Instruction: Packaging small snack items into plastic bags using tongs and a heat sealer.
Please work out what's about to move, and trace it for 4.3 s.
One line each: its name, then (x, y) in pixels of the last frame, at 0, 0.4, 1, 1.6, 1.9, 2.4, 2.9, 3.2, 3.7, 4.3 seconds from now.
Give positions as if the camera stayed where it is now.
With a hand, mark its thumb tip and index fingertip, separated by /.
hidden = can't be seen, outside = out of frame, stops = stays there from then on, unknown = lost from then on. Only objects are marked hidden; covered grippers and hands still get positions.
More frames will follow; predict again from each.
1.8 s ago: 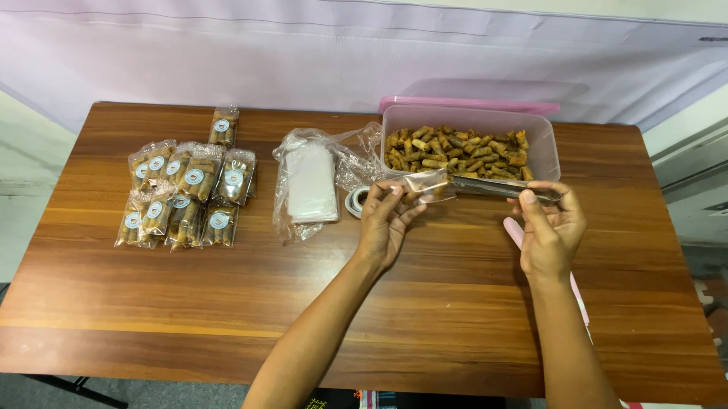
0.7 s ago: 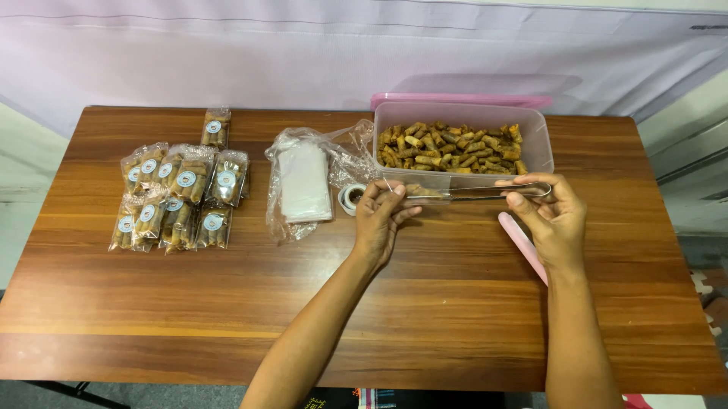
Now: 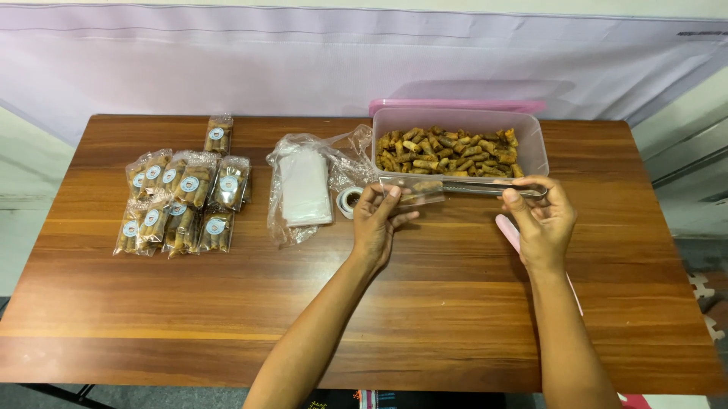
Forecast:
metal tongs: (491, 189) (468, 193) (481, 193) (533, 171) (519, 154) (512, 149) (514, 149) (539, 158) (522, 190) (490, 198)
small fried snack roll: (424, 186) (409, 191) hidden hidden hidden hidden hidden hidden hidden hidden
small fried snack roll: hidden hidden hidden hidden hidden hidden (478, 140) (479, 147) (458, 185) (428, 194)
right hand: (509, 190)/(521, 183) (486, 194)/(496, 184) (494, 194)/(504, 183) (545, 173)/(559, 165) (529, 156)/(543, 147) (520, 150)/(531, 140) (524, 147)/(534, 140) (557, 157)/(566, 151) (541, 192)/(550, 186) (509, 201)/(515, 194)

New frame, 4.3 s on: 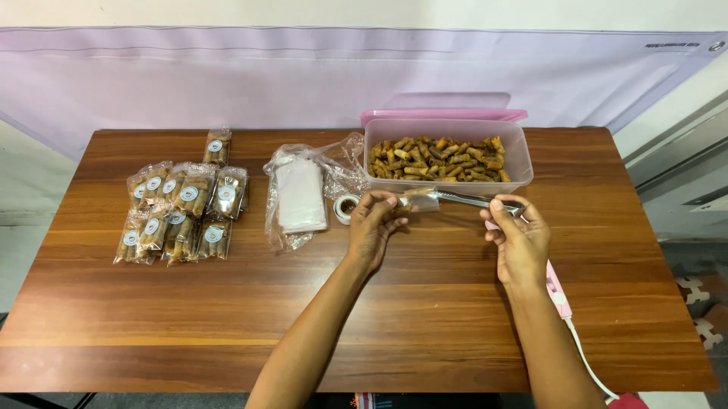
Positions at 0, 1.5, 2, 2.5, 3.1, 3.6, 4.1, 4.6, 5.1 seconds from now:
metal tongs: (477, 201) (459, 206) (465, 205) (460, 211) (467, 205) (522, 170) (500, 160) (519, 161) (487, 188)
small fried snack roll: hidden hidden hidden hidden hidden hidden hidden (474, 155) (436, 170)
right hand: (494, 203)/(500, 197) (478, 210)/(485, 203) (485, 207)/(490, 198) (481, 209)/(487, 200) (484, 206)/(492, 197) (524, 176)/(536, 168) (495, 170)/(497, 158) (528, 161)/(539, 154) (507, 191)/(512, 187)

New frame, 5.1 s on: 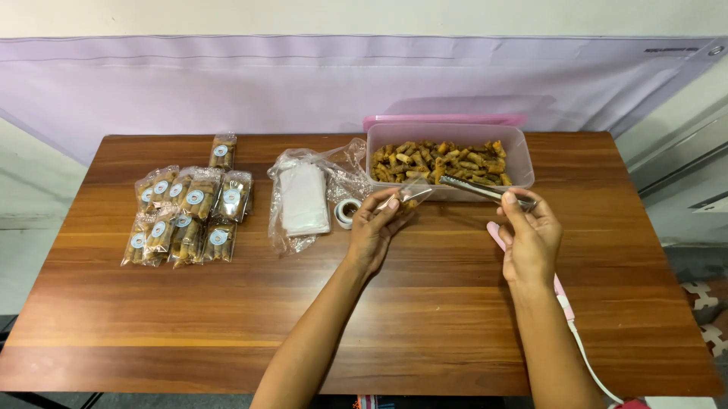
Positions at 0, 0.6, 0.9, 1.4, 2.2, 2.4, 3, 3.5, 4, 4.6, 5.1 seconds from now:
metal tongs: (487, 191) (479, 201) (479, 203) (483, 203) (473, 218) (479, 214) (479, 209) (473, 208) (480, 214) (461, 219) (458, 216)
small clear plastic bag: (408, 197) (412, 201) (410, 198) (411, 201) (427, 223) (426, 219) (423, 216) (422, 211) (428, 228) (414, 232) (408, 223)
small fried snack roll: (437, 174) (433, 178) (433, 180) (434, 189) (430, 223) (430, 218) (424, 212) (426, 221) (427, 229) hidden hidden
left hand: (397, 200)/(398, 187) (394, 198)/(398, 189) (394, 196)/(396, 187) (395, 198)/(398, 187) (419, 213)/(421, 201) (414, 207)/(417, 199) (412, 205)/(415, 197) (416, 209)/(414, 197) (423, 217)/(426, 207) (430, 226)/(425, 211) (413, 208)/(408, 200)
right hand: (507, 194)/(512, 190) (498, 205)/(503, 199) (498, 205)/(502, 200) (503, 204)/(507, 197) (482, 209)/(490, 201) (493, 204)/(500, 193) (495, 202)/(501, 192) (491, 203)/(498, 194) (496, 205)/(503, 194) (476, 208)/(481, 199) (472, 209)/(479, 200)

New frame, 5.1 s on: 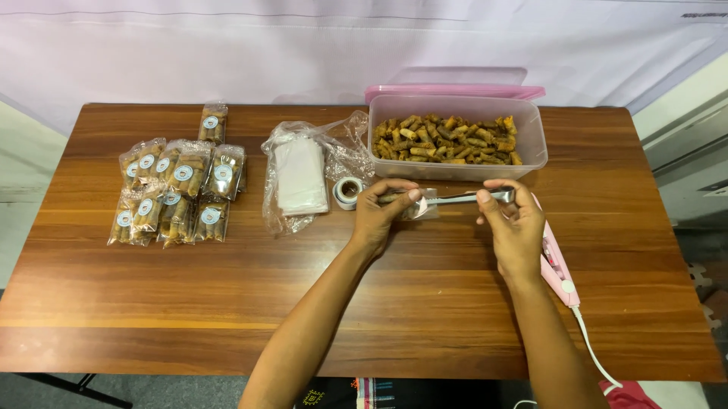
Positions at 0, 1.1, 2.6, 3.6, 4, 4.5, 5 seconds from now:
metal tongs: (466, 198) (461, 196) (511, 143) (513, 134) (476, 152) (490, 152) (468, 190)
small clear plastic bag: (412, 204) (412, 197) (411, 188) (412, 188) (413, 190) (410, 186) (405, 185)
small fried snack roll: hidden hidden hidden hidden hidden (442, 135) (424, 169)
left hand: (418, 189)/(412, 180) (415, 190)/(410, 177) (411, 185)/(404, 173) (412, 184)/(406, 172) (412, 186)/(405, 173) (405, 184)/(400, 172) (399, 183)/(395, 171)
right hand: (482, 191)/(489, 181) (478, 192)/(487, 184) (520, 146)/(531, 142) (521, 137)/(529, 129) (464, 155)/(468, 145) (512, 157)/(516, 151) (491, 193)/(493, 186)

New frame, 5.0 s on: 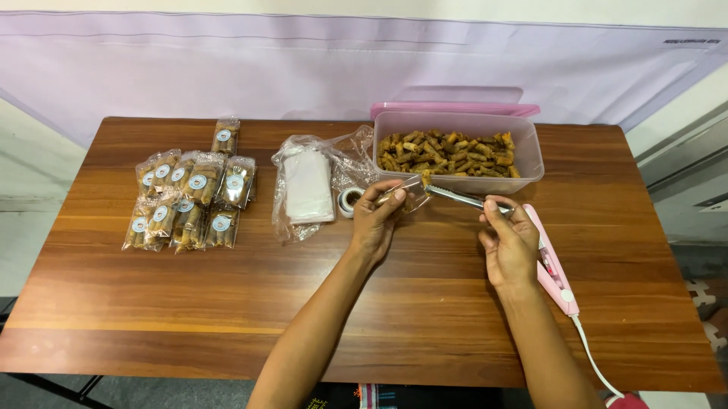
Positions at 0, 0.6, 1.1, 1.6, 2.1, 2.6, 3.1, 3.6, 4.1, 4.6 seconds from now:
metal tongs: (468, 200) (475, 196) (471, 198) (472, 204) (477, 210) (473, 218) (478, 208) (470, 209) (497, 167) (492, 165)
small clear plastic bag: (407, 195) (412, 195) (410, 196) (406, 200) (413, 204) (420, 221) (412, 211) stops
small fried snack roll: (425, 180) (435, 175) (431, 179) (427, 194) (427, 201) hidden hidden hidden hidden hidden
left hand: (402, 193)/(398, 182) (404, 195)/(401, 182) (402, 195)/(399, 181) (403, 196)/(398, 184) (421, 206)/(414, 190) (433, 220)/(427, 202) (428, 209)/(418, 195) (427, 208)/(417, 194) (414, 199)/(406, 187) (414, 197)/(406, 186)
right hand: (489, 203)/(491, 196) (496, 203)/(495, 195) (492, 205)/(489, 197) (489, 205)/(494, 196) (491, 212)/(499, 202) (487, 210)/(492, 202) (494, 205)/(499, 196) (487, 207)/(494, 198) (511, 173)/(522, 165) (489, 168)/(505, 166)

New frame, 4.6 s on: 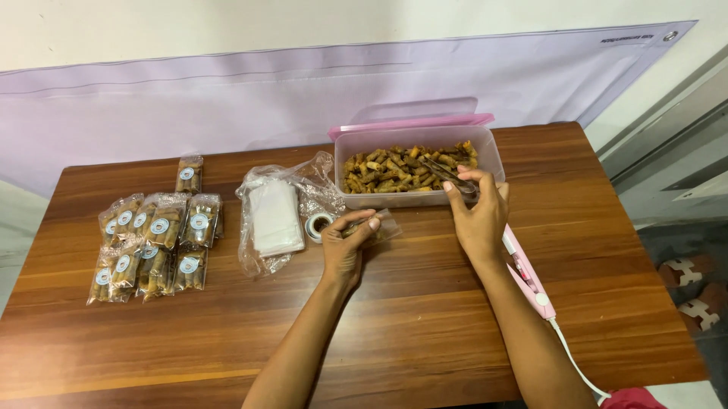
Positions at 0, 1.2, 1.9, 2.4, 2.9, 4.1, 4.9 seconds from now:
small clear plastic bag: (375, 227) (387, 254) (401, 260) (401, 268) (403, 262) stops
left hand: (377, 218)/(369, 208) (385, 230)/(385, 218) (402, 237)/(399, 233) (405, 243)/(402, 238) (401, 240)/(400, 234) (401, 234)/(400, 234) (400, 234)/(402, 232)
right hand: (447, 183)/(461, 180) (405, 242)/(403, 236) (411, 251)/(412, 245) (410, 245)/(411, 239) (411, 239)/(416, 237) (411, 237)/(415, 235) (416, 240)/(421, 232)

